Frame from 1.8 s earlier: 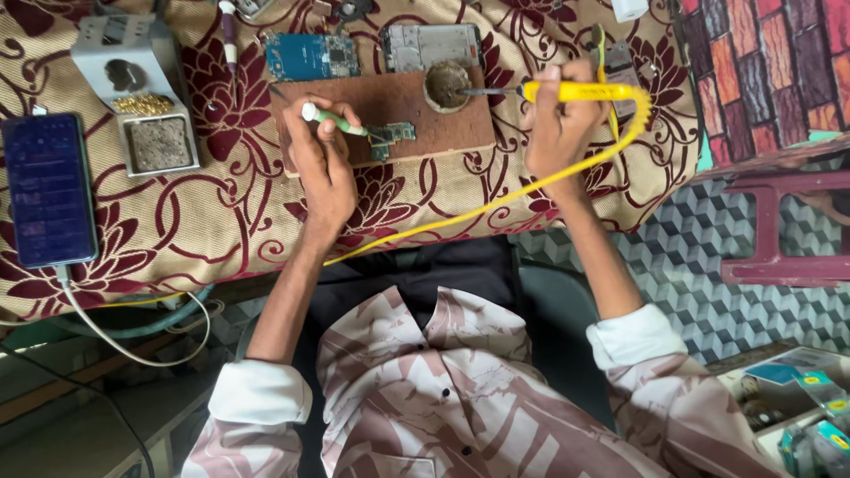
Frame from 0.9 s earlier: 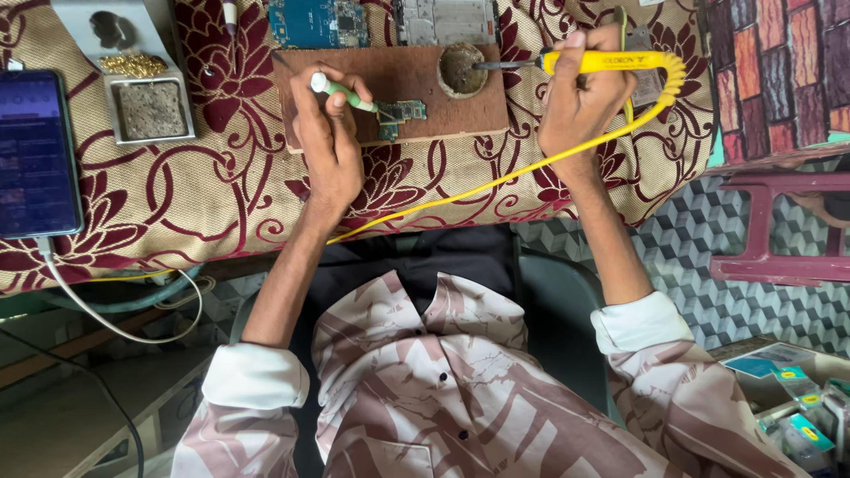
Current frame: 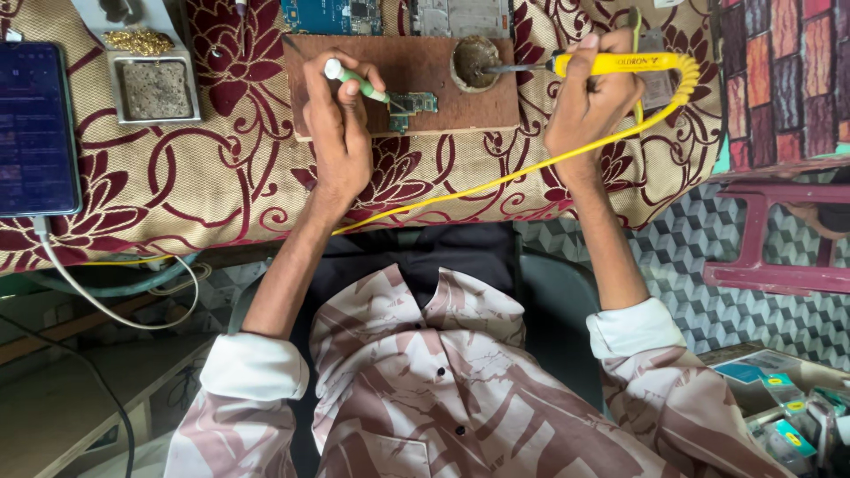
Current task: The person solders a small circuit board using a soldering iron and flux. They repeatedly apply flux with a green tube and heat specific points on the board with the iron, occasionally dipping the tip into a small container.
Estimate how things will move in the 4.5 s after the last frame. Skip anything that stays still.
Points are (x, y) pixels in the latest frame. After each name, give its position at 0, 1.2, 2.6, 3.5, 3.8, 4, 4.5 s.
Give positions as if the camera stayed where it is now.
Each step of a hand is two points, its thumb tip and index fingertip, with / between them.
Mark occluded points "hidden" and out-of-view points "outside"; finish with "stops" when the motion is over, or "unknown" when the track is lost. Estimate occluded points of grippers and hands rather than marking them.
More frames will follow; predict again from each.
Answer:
yellow soldering iron: (576, 64) (534, 124) (531, 115) (537, 113) (537, 117) (544, 115) (545, 115)
green screwdriver with white cap: (360, 84) (356, 78) (360, 62) (364, 62) (368, 64) stops
left hand: (345, 79)/(354, 67) (343, 69)/(345, 57) (352, 55)/(350, 48) (352, 55)/(353, 47) (359, 58)/(357, 50) stops
right hand: (589, 37)/(577, 63) (566, 108)/(544, 108) (555, 105)/(542, 107) (555, 112)/(546, 107) (559, 113)/(548, 114) stops

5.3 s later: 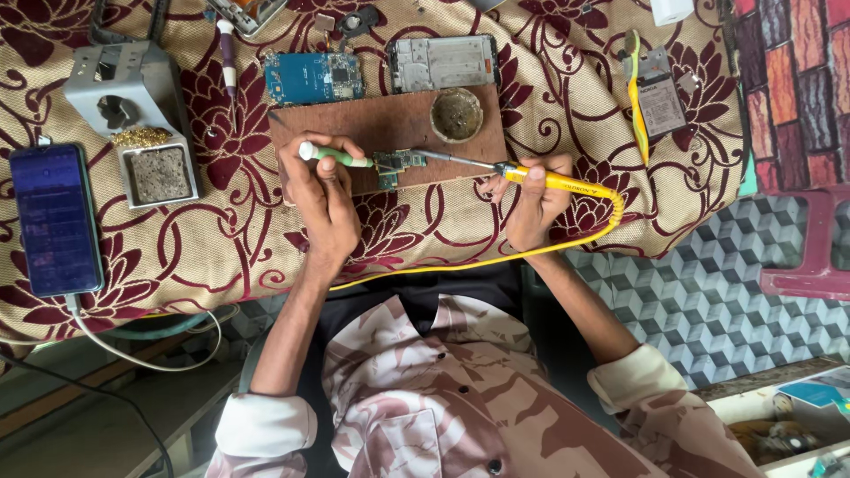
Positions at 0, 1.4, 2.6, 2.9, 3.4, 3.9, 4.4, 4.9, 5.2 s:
yellow soldering iron: (518, 174) (510, 185) (506, 192) (519, 193) (515, 196) (513, 202) (505, 202) (498, 207) (497, 211)
green screwdriver with white cap: (337, 157) (334, 167) (328, 171) (328, 172) (329, 172) (329, 172) stops
left hand: (324, 153)/(327, 143) (320, 167)/(322, 147) (312, 165)/(313, 150) (313, 168)/(315, 152) (314, 168)/(316, 153) (315, 170)/(318, 152) (314, 173)/(317, 156) stops
right hand: (538, 173)/(528, 167) (524, 181)/(522, 180) (522, 186)/(519, 184) (544, 186)/(532, 183) (538, 191)/(527, 186) (535, 197)/(525, 192) (525, 203)/(518, 192) (515, 210)/(511, 199) (512, 210)/(512, 202)

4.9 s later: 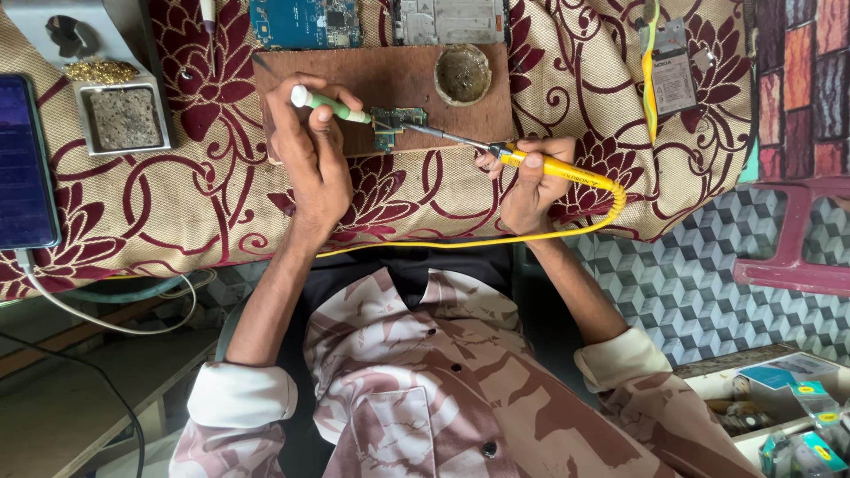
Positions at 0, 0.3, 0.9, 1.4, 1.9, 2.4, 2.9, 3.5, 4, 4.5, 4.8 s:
yellow soldering iron: (513, 157) (511, 161) (502, 180) (495, 173) (493, 175) (505, 175) (517, 173) (548, 188) (538, 191) (531, 188) (527, 178)
green screwdriver with white cap: (333, 108) (332, 109) (332, 110) (332, 113) (330, 114) (289, 119) (301, 102) (373, 130) (351, 138) (292, 146) (294, 128)
small green circuit board: (397, 121) (397, 121) (397, 121) (397, 121) (397, 121) (397, 121) (397, 121) (404, 124) (384, 128) (367, 140) (369, 141)
left hand: (315, 101)/(319, 82) (315, 104)/(318, 84) (316, 101)/(317, 83) (319, 105)/(317, 86) (318, 108)/(316, 86) (261, 111)/(266, 83) (272, 99)/(277, 72) (359, 129)/(362, 118) (333, 139)/(335, 127) (270, 152)/(275, 133) (267, 133)/(272, 113)
right hand: (533, 159)/(527, 149) (528, 160)/(526, 153) (512, 200)/(514, 167) (510, 200)/(502, 159) (511, 193)/(502, 163) (523, 184)/(516, 163) (531, 192)/(525, 162) (568, 215)/(563, 177) (561, 216)/(553, 181) (551, 208)/(541, 179) (550, 195)/(540, 167)

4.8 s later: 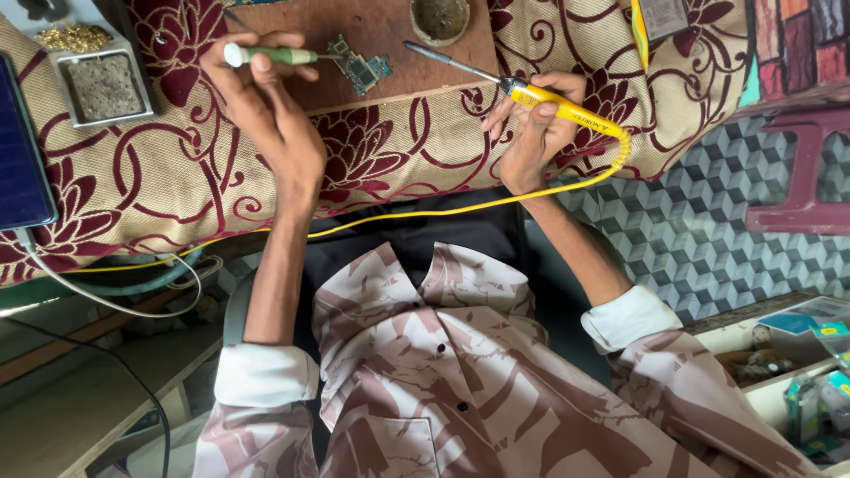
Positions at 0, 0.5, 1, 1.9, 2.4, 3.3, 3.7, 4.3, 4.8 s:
yellow soldering iron: (525, 94) (520, 70) (513, 78) (516, 71) (518, 71) (517, 73) (511, 83) (519, 74) (517, 77)
green screwdriver with white cap: (278, 56) (265, 45) (298, 25) (300, 23) (303, 28) stops
left hand: (250, 60)/(254, 41) (241, 50)/(247, 35) (275, 22)/(283, 5) (288, 22)/outside (291, 34)/outside (296, 35)/outside (302, 42)/outside (303, 44)/outside (301, 49)/outside
right hand: (550, 107)/(538, 84) (547, 81)/(532, 60) (543, 68)/(524, 69) (549, 49)/(533, 62) (555, 51)/(534, 62) (548, 51)/(529, 64) (540, 63)/(526, 72) (556, 54)/(534, 64) (547, 56)/(531, 67)

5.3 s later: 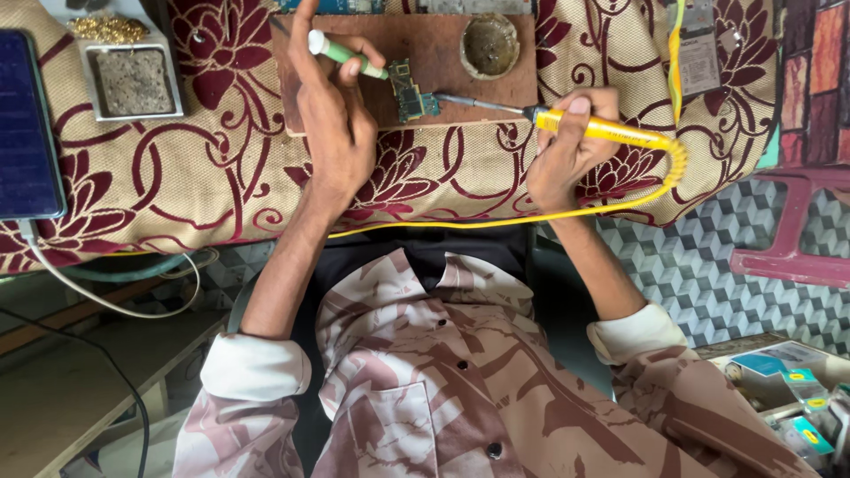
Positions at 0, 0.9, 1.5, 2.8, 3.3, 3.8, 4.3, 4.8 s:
yellow soldering iron: (550, 121) (522, 52) (529, 35) (533, 103) (646, 85) (607, 68) (584, 89) (577, 98)
left hand: (349, 60)/(310, 16) (347, 64)/(303, 15) (341, 68)/(303, 7) (342, 78)/(304, 14) (349, 63)/(306, 16) (349, 65)/(308, 18) (347, 71)/(308, 20) (351, 65)/(314, 20)
right hand: (580, 101)/(564, 110) (482, 23)/(509, 67) (508, 8)/(534, 59) (531, 62)/(544, 110) (681, 57)/(663, 84) (628, 39)/(615, 71) (609, 60)/(601, 84) (598, 67)/(592, 93)

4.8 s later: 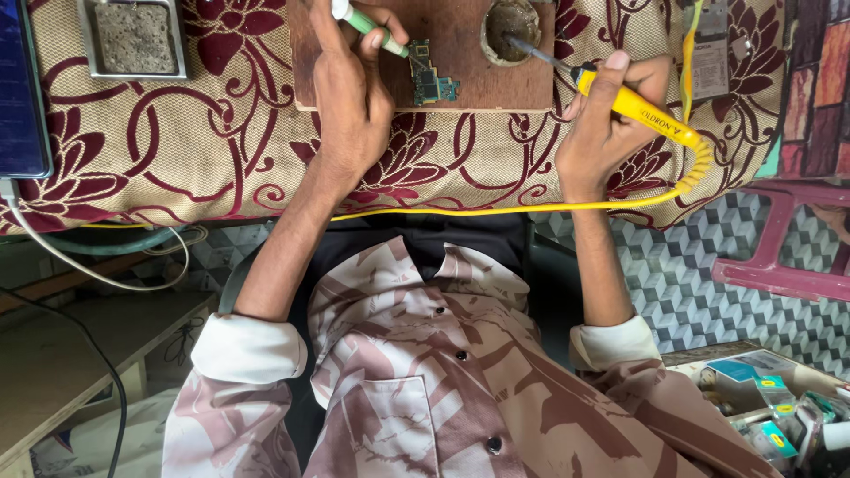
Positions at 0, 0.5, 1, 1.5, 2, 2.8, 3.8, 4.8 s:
yellow soldering iron: (596, 88) (597, 80) (623, 85) (591, 112) (579, 117) (581, 113) (579, 116) (560, 43)
green screwdriver with white cap: (369, 28) (371, 30) (371, 30) (374, 28) (372, 30) (372, 27) (390, 41) (390, 43)
left hand: (367, 36)/outside (368, 39)/outside (364, 47)/outside (368, 42)/outside (370, 35)/outside (368, 39)/outside (372, 41)/outside (373, 37)/(370, 16)
right hand: (621, 56)/(610, 84) (612, 59)/(605, 87) (609, 91)/(639, 75) (621, 99)/(604, 104) (603, 105)/(584, 107) (603, 99)/(582, 101) (598, 100)/(588, 112) (553, 19)/(566, 60)

